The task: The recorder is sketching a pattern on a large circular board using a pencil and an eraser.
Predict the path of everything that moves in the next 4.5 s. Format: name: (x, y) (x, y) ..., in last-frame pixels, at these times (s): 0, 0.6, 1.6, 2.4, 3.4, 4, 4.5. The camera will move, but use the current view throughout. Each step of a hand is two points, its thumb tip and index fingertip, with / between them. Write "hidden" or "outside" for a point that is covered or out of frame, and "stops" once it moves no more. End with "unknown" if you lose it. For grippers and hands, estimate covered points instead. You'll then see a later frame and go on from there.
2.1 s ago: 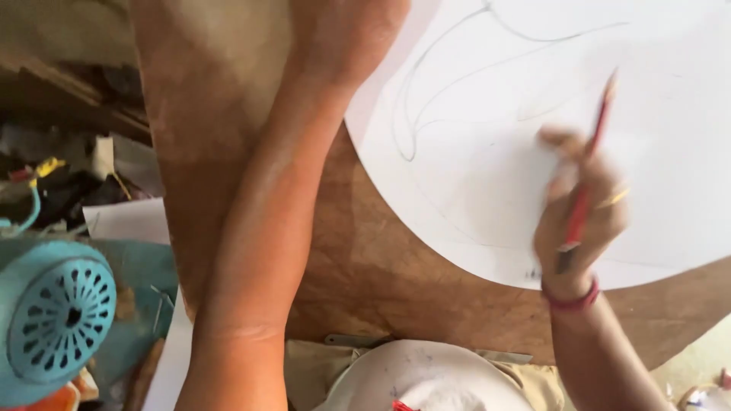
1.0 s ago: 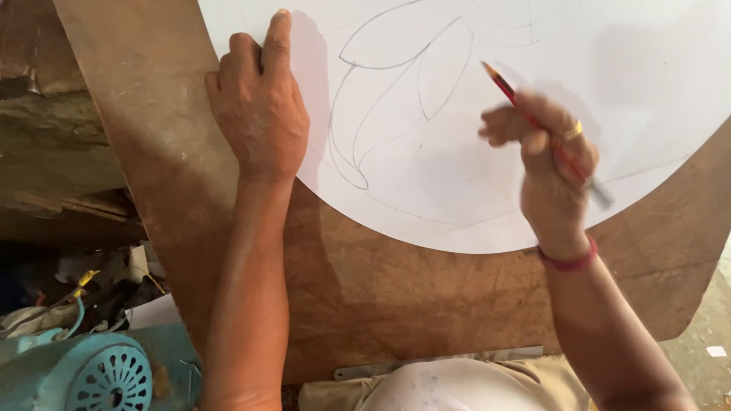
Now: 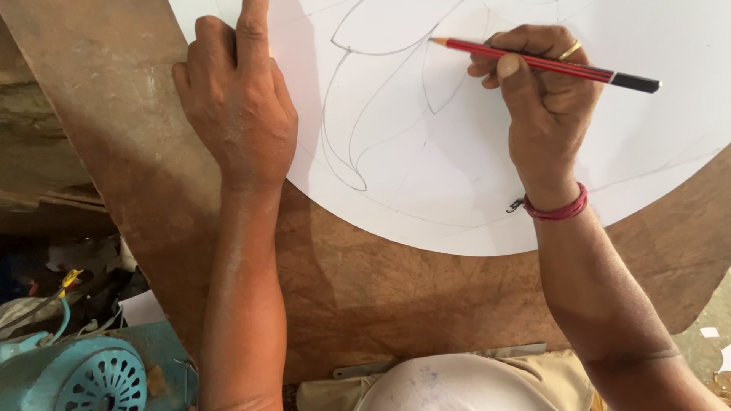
red and black pencil: (545, 64) (544, 61) (548, 54) (545, 58) (550, 56) (545, 71) (544, 89)
right hand: (508, 49)/(504, 44) (505, 52)/(499, 46) (514, 42)/(508, 46) (510, 47)/(506, 48) (514, 49)/(507, 46) (505, 65)/(497, 68) (499, 82)/(495, 88)

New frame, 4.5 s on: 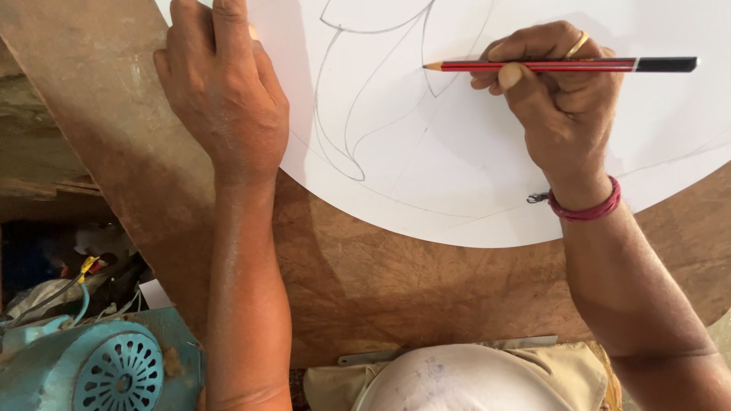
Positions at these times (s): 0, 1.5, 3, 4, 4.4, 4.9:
red and black pencil: (560, 66) (550, 28) (555, 76) (570, 102) (552, 116) (554, 117)
right hand: (509, 59)/(504, 66) (513, 17)/(508, 12) (510, 71)/(506, 70) (523, 96)/(521, 98) (507, 102)/(505, 101) (512, 103)/(511, 96)

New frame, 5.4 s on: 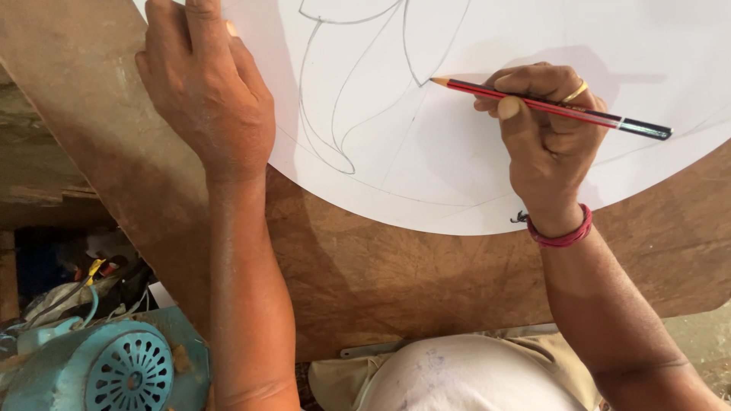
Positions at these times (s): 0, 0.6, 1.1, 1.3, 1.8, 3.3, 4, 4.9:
red and black pencil: (551, 107) (555, 105) (552, 110) (537, 137) (477, 239) (588, 20) (566, 56) (453, 114)
worn beige eraser: (231, 29) (234, 27) (230, 26) (232, 30) hidden (307, 163) outside (306, 89)
large white circular board: (444, 87) (444, 87) (444, 87) (444, 87) (486, 71) (394, 80) stops
left hand: (210, 39)/outside (215, 39)/outside (210, 35)/outside (211, 39)/outside (219, 46)/outside (325, 161)/(298, 132) (434, 4)/outside (308, 94)/(294, 66)
right hand: (506, 92)/(505, 86) (515, 88)/(518, 81) (504, 102)/(506, 94) (511, 134)/(512, 116) (458, 247)/(454, 226) (537, 7)/outside outside (452, 89)/(449, 45)

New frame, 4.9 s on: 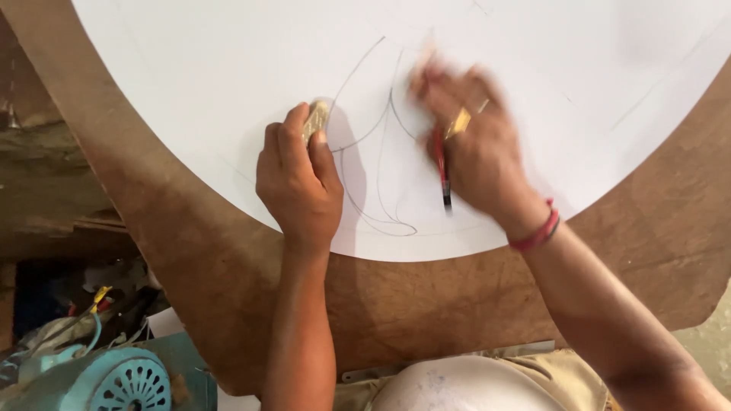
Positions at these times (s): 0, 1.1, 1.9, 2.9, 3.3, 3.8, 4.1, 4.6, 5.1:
red and black pencil: (439, 139) (530, 83) (533, 96) (536, 121) (539, 134) (537, 149) (535, 158) (534, 86) (528, 82)
right hand: (437, 119)/(432, 85) (482, 69)/(485, 67) (485, 80)/(488, 81) (488, 105)/(490, 103) (491, 117)/(491, 119) (488, 132)/(489, 131) (486, 142)/(488, 141) (488, 80)/(488, 79) (482, 72)/(483, 66)

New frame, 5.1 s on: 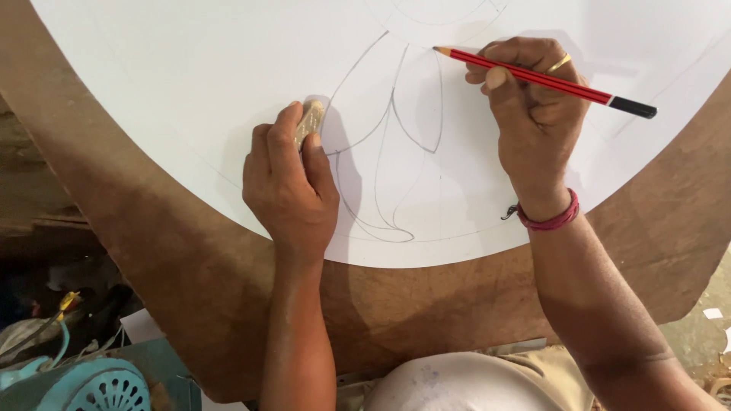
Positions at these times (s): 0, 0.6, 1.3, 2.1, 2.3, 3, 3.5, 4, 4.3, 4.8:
red and black pencil: (545, 80) (550, 97) (548, 132) (543, 162) (543, 168) (502, 218) (511, 219) (535, 126) (526, 95) (522, 93)
worn beige eraser: (308, 123) (304, 120) (302, 120) (299, 119) (300, 119) (302, 121) (268, 123) (264, 98) (263, 95) (261, 92)
large white circular board: (392, 114) (392, 114) (392, 114) (392, 114) (392, 114) (392, 114) (415, 105) (395, 97) (395, 108) (395, 108)
left hand: (309, 129)/(295, 104) (304, 127)/(290, 103) (302, 125)/(288, 101) (301, 124)/(288, 101) (301, 123)/(288, 100) (302, 127)/(285, 102) (270, 128)/(255, 105) (268, 106)/(249, 80) stops
right hand: (495, 68)/(497, 62) (497, 81)/(500, 82) (497, 115)/(497, 114) (491, 144)/(494, 137) (491, 152)/(494, 144) (473, 215)/(480, 193) (476, 226)/(488, 200) (495, 117)/(482, 102) (474, 84)/(473, 82) (471, 84)/(468, 81)

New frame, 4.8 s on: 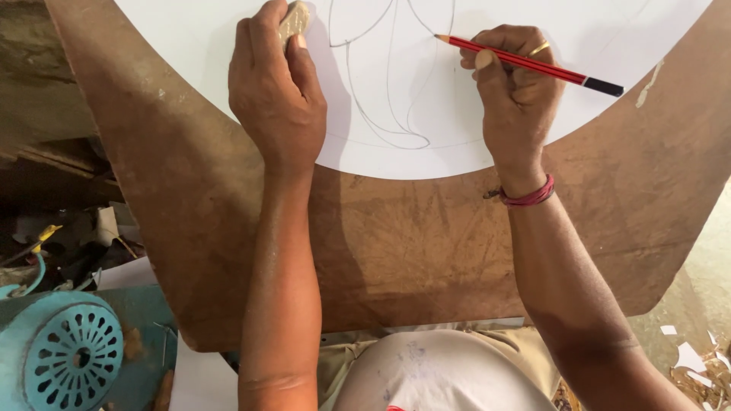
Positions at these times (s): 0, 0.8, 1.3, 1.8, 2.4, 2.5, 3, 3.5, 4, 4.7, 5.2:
red and black pencil: (529, 63) (530, 68) (530, 82) (525, 98) (511, 118) (508, 120) (500, 134) (502, 145) (500, 143) (502, 127) (516, 111)
right hand: (484, 50)/(482, 47) (487, 53)/(485, 49) (486, 69)/(484, 67) (483, 86)/(480, 80) (470, 108)/(466, 100) (467, 111)/(462, 104) (453, 123)/(456, 121) (457, 136)/(458, 130) (454, 136)/(455, 130) (456, 118)/(457, 113) (472, 100)/(470, 93)

